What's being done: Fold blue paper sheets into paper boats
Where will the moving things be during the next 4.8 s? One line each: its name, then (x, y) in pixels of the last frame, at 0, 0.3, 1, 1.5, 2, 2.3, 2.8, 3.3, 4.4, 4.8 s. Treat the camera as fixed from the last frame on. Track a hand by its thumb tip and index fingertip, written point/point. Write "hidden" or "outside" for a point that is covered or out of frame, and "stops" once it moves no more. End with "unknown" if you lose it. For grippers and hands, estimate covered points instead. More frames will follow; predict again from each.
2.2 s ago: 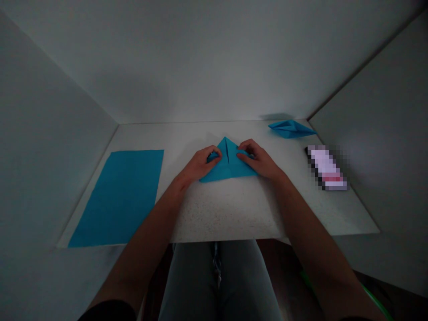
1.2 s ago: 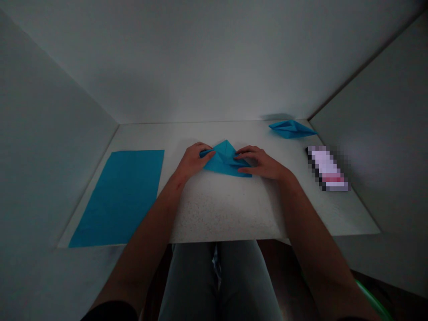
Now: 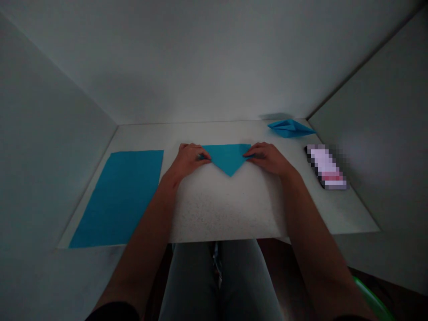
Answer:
folded blue paper boat: (228, 158) (229, 160) (227, 160) (228, 161) (228, 162) (228, 161) (232, 151) (231, 151) (229, 136) (227, 138)
left hand: (211, 159)/(210, 160) (209, 163)/(211, 161) (209, 159)/(207, 148) (210, 163)/(206, 148) (210, 165)/(207, 155) (212, 159)/(208, 153) (209, 148)/(210, 143) (207, 149)/(208, 142) (210, 145)/(203, 142) (210, 148)/(205, 145)
right hand: (246, 158)/(243, 157) (251, 160)/(246, 160) (245, 155)/(246, 154) (245, 154)/(244, 153) (244, 154)/(246, 141) (243, 153)/(246, 148) (253, 141)/(253, 139) (253, 146)/(251, 138) (251, 143)/(253, 140) (247, 146)/(248, 138)

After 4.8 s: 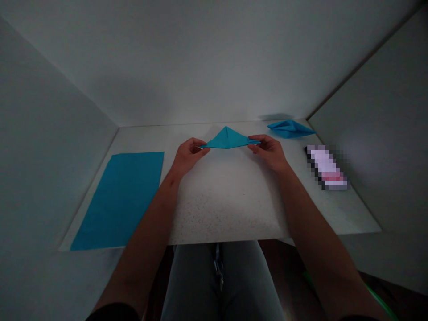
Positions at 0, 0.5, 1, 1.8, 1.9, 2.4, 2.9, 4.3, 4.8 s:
folded blue paper boat: (227, 139) (228, 140) (226, 147) (227, 160) (228, 161) (228, 160) (229, 155) (219, 193) (217, 191)
left hand: (210, 150)/(205, 146) (206, 146)/(201, 145) (213, 155)/(209, 149) (213, 158)/(213, 158) (213, 157)/(212, 159) (213, 160)/(214, 156) (214, 157)/(215, 154) (203, 189)/(209, 185) (207, 193)/(206, 185)
right hand: (247, 147)/(248, 139) (247, 149)/(248, 140) (240, 150)/(239, 141) (240, 157)/(240, 158) (240, 155)/(238, 155) (239, 158)/(241, 156) (240, 156)/(242, 154) unknown

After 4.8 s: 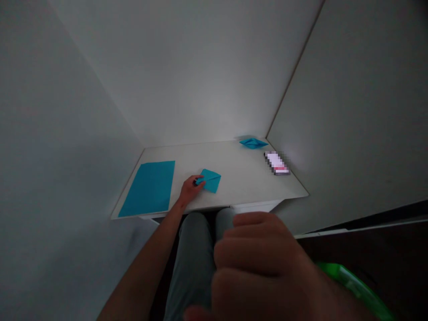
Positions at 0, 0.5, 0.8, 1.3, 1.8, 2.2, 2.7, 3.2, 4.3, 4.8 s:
folded blue paper boat: (210, 181) (209, 164) (211, 156) (212, 155) (214, 155) (213, 155) (209, 153) (211, 156) (209, 153) (207, 155)
left hand: (203, 182)/(203, 178) (206, 168)/(203, 163) (208, 157)/(205, 153) (209, 156)/(208, 155) (216, 162)/(212, 160) (213, 159)/(210, 155) (206, 153)/(207, 152) (208, 153)/(209, 156) (197, 147)/(201, 157) (191, 146)/(200, 151)
right hand: outside (213, 164)/(213, 156) (217, 158)/(217, 152) (219, 152)/(221, 150) (213, 156)/(212, 150) (214, 156)/(213, 149) (217, 153)/(215, 153) (216, 154)/(218, 156) (220, 149)/(221, 156) (220, 154)/(220, 152)

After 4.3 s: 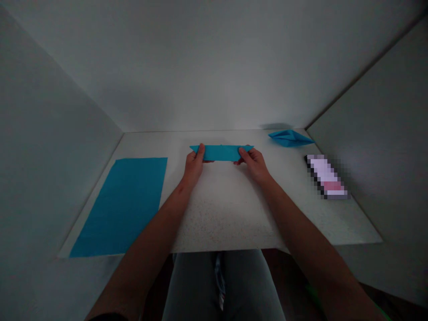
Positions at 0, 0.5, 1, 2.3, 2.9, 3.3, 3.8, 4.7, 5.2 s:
folded blue paper boat: (221, 153) (218, 157) (239, 169) (297, 145) stops
blue paper sheet: (126, 203) (126, 203) (126, 203) (150, 207) (233, 219) (233, 206) (229, 205) (227, 210) (226, 211)
left hand: (202, 142)/(206, 154) (192, 139)/(206, 147) (215, 150)/(229, 158) (153, 251)/(155, 218) (202, 276)/(208, 226) (205, 227)/(207, 224) (201, 214)/(197, 205) (210, 223)/(206, 201) (214, 229)/(209, 204)
right hand: (240, 148)/(238, 156) (240, 158)/(237, 151) (261, 182)/(262, 178) (264, 243)/(260, 227) (263, 234)/(247, 224) (262, 226)/(254, 220) (256, 223)/(248, 205) (247, 245)/(245, 216) (247, 215)/(248, 201)

